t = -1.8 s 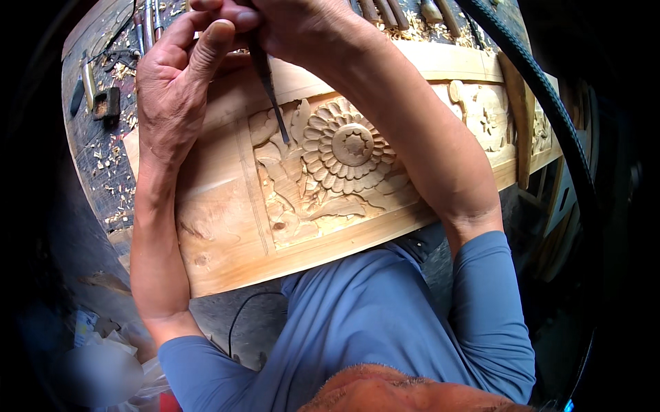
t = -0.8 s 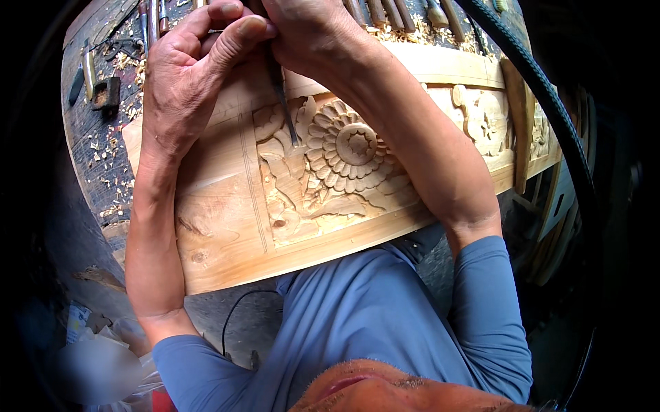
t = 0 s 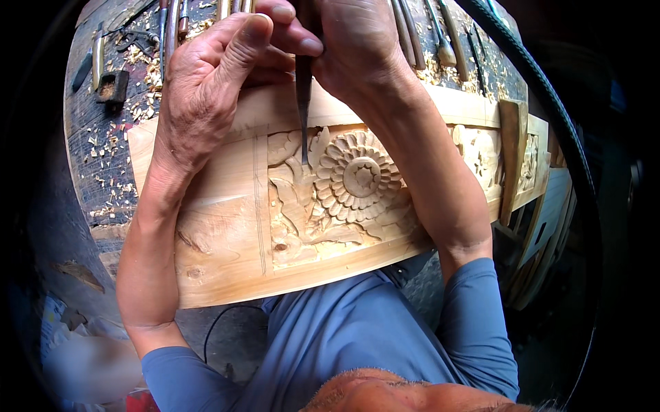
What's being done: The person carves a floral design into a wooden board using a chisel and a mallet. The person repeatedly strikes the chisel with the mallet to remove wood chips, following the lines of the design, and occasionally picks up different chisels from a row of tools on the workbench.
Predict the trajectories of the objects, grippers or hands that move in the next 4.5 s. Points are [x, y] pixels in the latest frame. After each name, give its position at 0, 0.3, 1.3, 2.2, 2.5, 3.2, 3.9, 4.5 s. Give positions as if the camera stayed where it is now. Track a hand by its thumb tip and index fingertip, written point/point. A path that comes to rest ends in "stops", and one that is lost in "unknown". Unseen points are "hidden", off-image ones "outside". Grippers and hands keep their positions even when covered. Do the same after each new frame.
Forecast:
long wooden-handled chisel: [303, 72] [299, 80] [309, 72] [291, 94] [301, 84] [293, 80] [322, 58] [301, 76]
left hand: [251, 24]/[283, 27] [266, 49]/[278, 27] [212, 8]/[284, 30] [246, 39]/[267, 53] [182, 23]/[277, 32] [234, 27]/[265, 34] outside outside/[265, 3]
right hand: outside outside outside outside outside outside/[272, 2] outside outside

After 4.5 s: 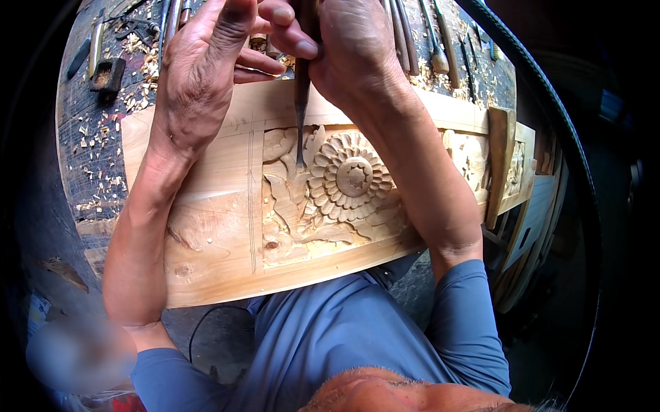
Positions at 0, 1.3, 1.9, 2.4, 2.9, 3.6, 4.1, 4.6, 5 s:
long wooden-handled chisel: [302, 74] [476, 154] [280, 233] [318, 246] [311, 245] [309, 234] [304, 237] [314, 248] [476, 202]
left hand: outside [253, 9]/[275, 4] [278, 225]/[288, 157] [307, 270]/[310, 187] [318, 287]/[312, 195] [315, 252]/[307, 189] [313, 262]/[308, 194] [315, 269]/[313, 197] [280, 155]/[287, 124]
right hand: outside [593, 169]/[540, 167] [240, 322]/[262, 292] [270, 323]/[282, 316] [275, 340]/[295, 310] [285, 331]/[313, 299] [268, 328]/[303, 299] [280, 351]/[313, 317] [589, 259]/[521, 230]

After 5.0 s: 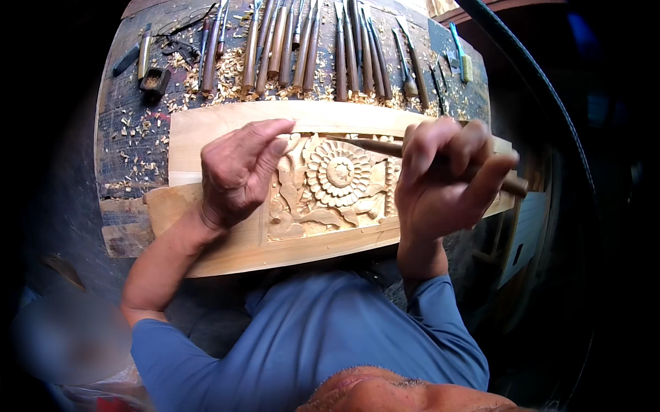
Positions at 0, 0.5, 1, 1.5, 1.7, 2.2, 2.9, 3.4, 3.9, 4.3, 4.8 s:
long wooden-handled chisel: [404, 152] [382, 132] [374, 135] [381, 142] [394, 134] [291, 15] [142, 42] [222, 187] [236, 207] [241, 220] [244, 214]
left hand: [286, 146]/[291, 125] [343, 210]/[350, 165] [330, 198]/[348, 164] [333, 206]/[351, 182] [334, 213]/[344, 197] [333, 231]/[332, 228] [244, 205]/[244, 199] [145, 252]/[157, 176] [130, 305]/[182, 207] [158, 332]/[176, 237] [165, 324]/[183, 229]
right hand: [507, 172]/[450, 173] [509, 120]/[446, 134] [513, 131]/[438, 140] [520, 147]/[449, 152] [532, 146]/[459, 140] outside [125, 58]/[150, 52] [208, 193]/[213, 181] [198, 243]/[224, 218] [209, 256]/[230, 234] [210, 248]/[234, 225]

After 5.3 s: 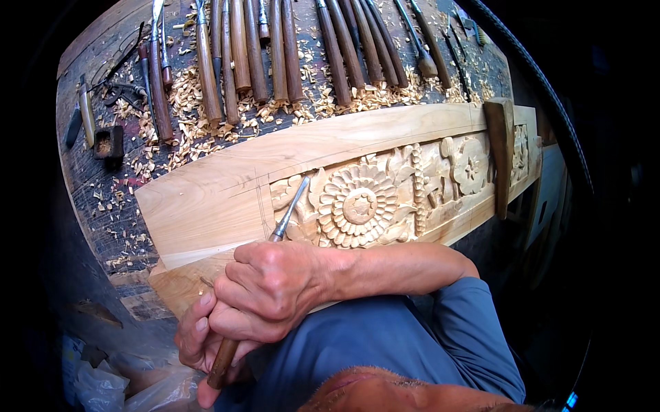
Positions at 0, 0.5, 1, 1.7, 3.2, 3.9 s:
long wooden-handled chisel: [255, 280] [251, 270] [253, 266] [252, 276] [250, 267] [256, 265]
left hand: [211, 400]/[194, 322] [195, 382]/[194, 305] [183, 369]/[202, 305] [195, 401]/[194, 322] [139, 373]/[174, 280] [157, 384]/[195, 289]
right hand: [226, 326]/[247, 303] [222, 314]/[243, 292] [223, 319]/[242, 286] [231, 316]/[248, 300] [216, 300]/[236, 297] [237, 330]/[245, 292]

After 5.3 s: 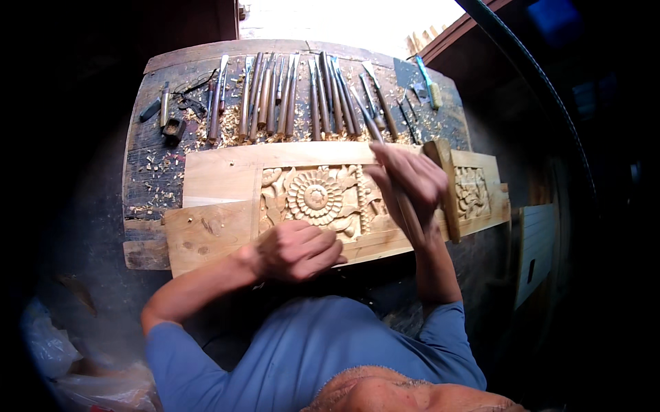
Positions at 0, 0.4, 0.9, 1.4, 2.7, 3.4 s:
long wooden-handled chisel: [390, 165] [378, 114] [359, 104] stops
short chisel with bulbous handle: [373, 108] [378, 105] [383, 103] [392, 109] [352, 185] [349, 183]
left hand: [338, 254]/[331, 241] [348, 240]/[334, 235] [348, 239]/[325, 236] [357, 234]/[356, 218] [366, 219]/[370, 158] [367, 206]/[365, 157]
right hand: [366, 166]/[377, 144] [381, 104]/[370, 92] [377, 101]/[379, 97] [391, 108]/[387, 115] [370, 193]/[364, 184] [363, 189]/[362, 178]

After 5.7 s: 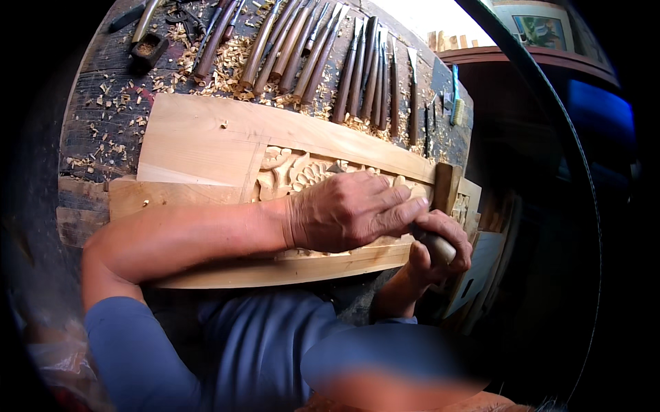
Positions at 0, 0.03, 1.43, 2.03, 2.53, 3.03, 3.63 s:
short chisel with bulbous handle: [415, 229] [424, 226] [383, 196] [380, 194] [381, 191] [379, 200] [374, 199]
left hand: [395, 223]/[417, 196] [397, 216]/[416, 196] [398, 209]/[431, 179] [402, 203]/[424, 180] [402, 194]/[424, 175] [407, 204]/[420, 194] [402, 203]/[418, 188]
right hand: [411, 234]/[430, 215] [417, 232]/[435, 214] [399, 208]/[401, 204] [396, 208]/[400, 199] [400, 203]/[403, 193] [402, 218]/[403, 211] [394, 219]/[397, 212]

